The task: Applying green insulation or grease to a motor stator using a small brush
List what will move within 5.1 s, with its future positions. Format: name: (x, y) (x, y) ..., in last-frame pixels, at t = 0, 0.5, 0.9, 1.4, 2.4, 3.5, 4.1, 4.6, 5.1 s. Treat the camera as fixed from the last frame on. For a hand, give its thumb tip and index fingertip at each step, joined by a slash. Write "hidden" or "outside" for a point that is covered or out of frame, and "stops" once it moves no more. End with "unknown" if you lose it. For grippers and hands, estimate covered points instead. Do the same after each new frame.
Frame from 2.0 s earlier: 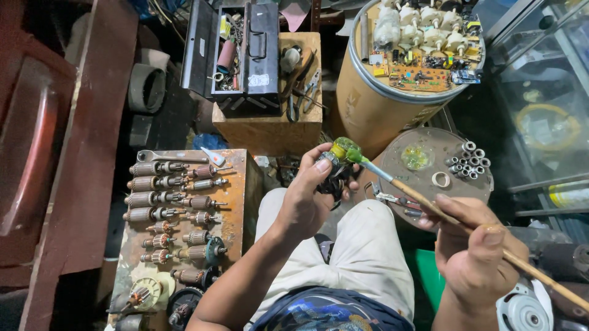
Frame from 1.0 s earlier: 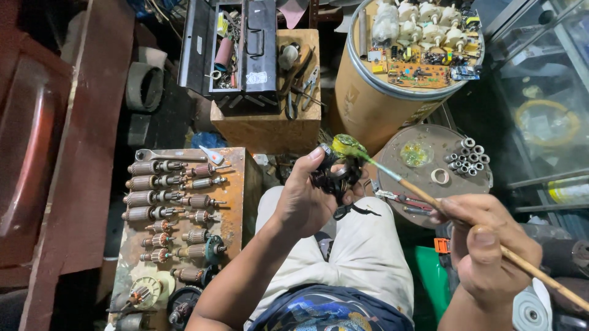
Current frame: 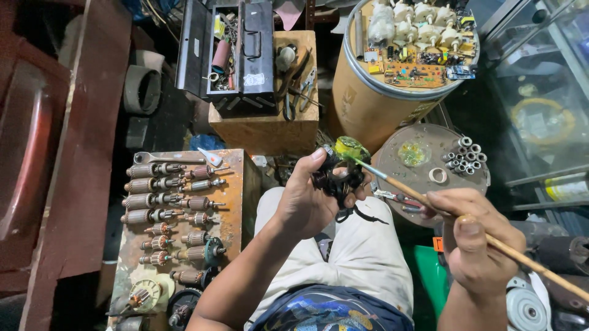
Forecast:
black motor stator with yellow tape: (342, 169) (345, 173) (355, 180) (359, 182) (354, 182) (351, 183) (356, 188) (344, 178) (353, 177)
long wooden paintbrush: (469, 228) (502, 207) (487, 204) (445, 216) (418, 211) (428, 202) (441, 194) (452, 191) (416, 201)
left hand: (319, 152)/(356, 162) (321, 154)/(364, 163) (337, 169)/(362, 157) (376, 212)/(338, 142) (328, 162)/(371, 177) (322, 158)/(373, 179) (338, 178)/(357, 165) (315, 154)/(363, 165) (326, 150)/(366, 167)
right hand: (464, 219)/(438, 201) (509, 203)/(493, 178) (453, 181)/(465, 155) (403, 197)/(411, 170) (378, 193)/(386, 182) (383, 182)/(406, 167) (377, 194)/(407, 148) (431, 172)/(432, 152) (380, 176)/(394, 158)

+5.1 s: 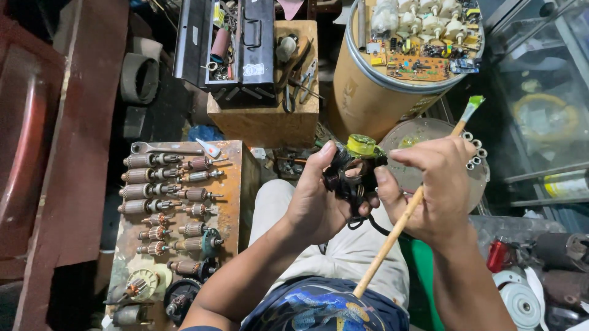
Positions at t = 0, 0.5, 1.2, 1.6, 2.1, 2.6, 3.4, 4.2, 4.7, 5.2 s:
long wooden paintbrush: (419, 195) (398, 191) (389, 192) (388, 196) (389, 196) (383, 194) (386, 195) (394, 195) stops
left hand: (327, 143)/(368, 161) (328, 148)/(353, 174) (334, 147)/(363, 169) (342, 162)/(360, 154) (343, 162)/(358, 154) (345, 159)/(359, 157) (351, 168)/(350, 150) (343, 162)/(356, 155) (341, 163)/(361, 153) (341, 163)/(364, 156)
right hand: (382, 170)/(396, 151) (376, 174)/(381, 159) (370, 166)/(364, 162) (372, 168)/(365, 167) (371, 170)/(365, 169) (373, 170)/(369, 169) (367, 172)/(366, 172) (372, 168)/(380, 170) stops

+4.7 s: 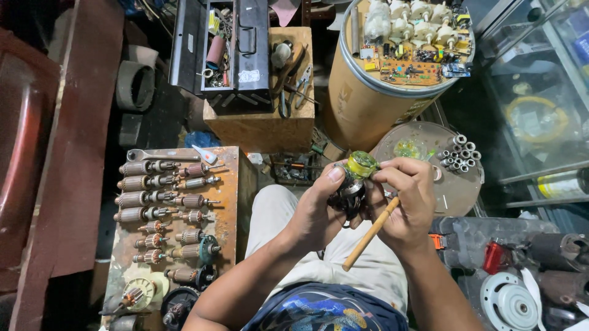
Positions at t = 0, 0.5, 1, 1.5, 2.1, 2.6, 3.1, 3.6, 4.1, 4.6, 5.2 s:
long wooden paintbrush: (394, 203) (395, 202) (384, 199) (385, 196) (397, 205) (380, 201) (371, 190) (394, 203) (393, 205) (383, 200) (387, 206)
left hand: (339, 168)/(359, 158) (340, 167)/(362, 160) (348, 167)/(352, 155) (352, 171)/(350, 154) (320, 157)/(363, 189) (339, 162)/(362, 164) (341, 163)/(345, 154) (334, 159)/(364, 170) (323, 158)/(365, 185) (344, 169)/(347, 155) (352, 176)/(345, 153)
right hand: (369, 177)/(374, 176) (371, 176)/(373, 175) (363, 181)/(366, 172) (366, 176)/(364, 173) (368, 172)/(389, 170) (370, 173)/(361, 169) (357, 172)/(353, 165) (372, 173)/(374, 171) (367, 171)/(373, 167) (365, 176)/(365, 167) (368, 177)/(369, 170)

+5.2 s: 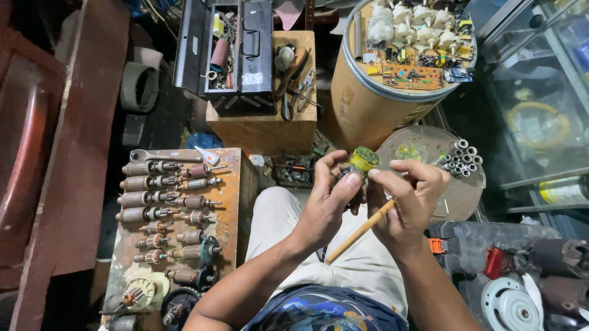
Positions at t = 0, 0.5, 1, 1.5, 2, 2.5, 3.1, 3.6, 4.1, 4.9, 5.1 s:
black motor stator with yellow tape: (355, 177) (354, 178) (358, 178) (357, 179) (339, 171) (362, 169) (387, 173) (391, 178) (390, 180) (391, 179) (386, 168)
long wooden paintbrush: (387, 207) (382, 198) (398, 210) (396, 208) (502, 207) (498, 180) (437, 170) (432, 172) (441, 186) (449, 190) (468, 177)
left hand: (352, 177)/(345, 154) (349, 178)/(341, 153) (345, 163)/(360, 157) (344, 165)/(365, 165) (314, 149)/(357, 159) (369, 157)/(362, 151) (401, 174)/(392, 155) (404, 178)/(389, 164) (403, 179)/(392, 162) (403, 178)/(394, 159) (393, 162)/(385, 150)
right hand: (368, 178)/(369, 172) (359, 172)/(360, 168) (373, 180)/(377, 177) (371, 180)/(375, 172) (486, 179)/(474, 162) (489, 163)/(478, 157) (423, 160)/(423, 153) (419, 161)/(420, 154) (435, 175)/(430, 174) (454, 180)/(444, 179) (474, 173)/(467, 168)

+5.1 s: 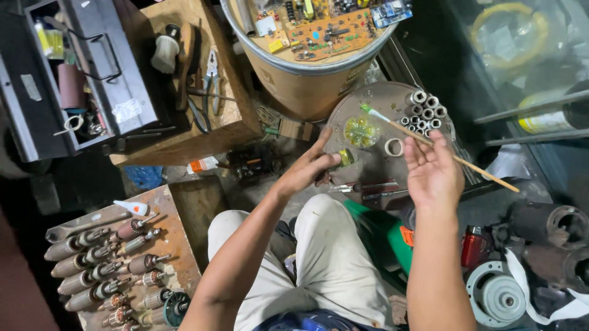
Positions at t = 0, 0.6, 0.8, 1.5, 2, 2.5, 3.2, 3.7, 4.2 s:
black motor stator with yellow tape: (335, 163) (200, 260) (169, 299) (158, 324) (162, 327) (167, 328) outside stops
long wooden paintbrush: (437, 147) (357, 282) (327, 317) outside outside outside outside outside outside
left hand: (338, 160)/(330, 134) (156, 244)/(214, 242) (120, 283)/(185, 280) (101, 311)/(174, 304) (106, 317)/(178, 305) (118, 313)/(177, 318) (107, 322)/outside (113, 321)/outside (114, 325)/outside
right hand: (444, 140)/(435, 133) (351, 289)/(366, 265) (321, 316)/(336, 311) outside outside outside outside outside outside

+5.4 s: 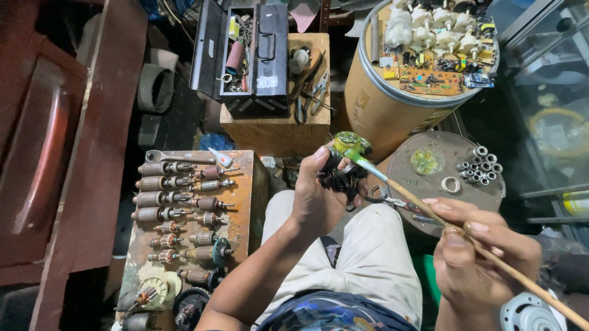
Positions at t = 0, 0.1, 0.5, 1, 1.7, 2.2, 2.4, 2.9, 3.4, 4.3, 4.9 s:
long wooden paintbrush: (469, 239) (467, 243) (466, 239) (469, 233) (470, 230) (471, 235) (473, 230) (476, 241) (480, 235) (482, 226) (479, 227)
left hand: (323, 149)/(350, 150) (321, 149)/(353, 153) (325, 154)/(343, 131) (322, 154)/(338, 129) (336, 163)/(337, 131) (323, 155)/(349, 136) (324, 153)/(357, 149) (321, 152)/(348, 171) (323, 151)/(352, 171) (325, 152)/(367, 162) (324, 152)/(359, 167)
right hand: (452, 234)/(486, 232) (446, 232)/(474, 231) (445, 227)/(470, 224) (467, 232)/(500, 225) (461, 224)/(494, 224) (471, 231)/(502, 231) (467, 227)/(499, 226) (466, 239)/(499, 236) (502, 239)/(539, 243) (484, 231)/(531, 229) (480, 229)/(519, 227)

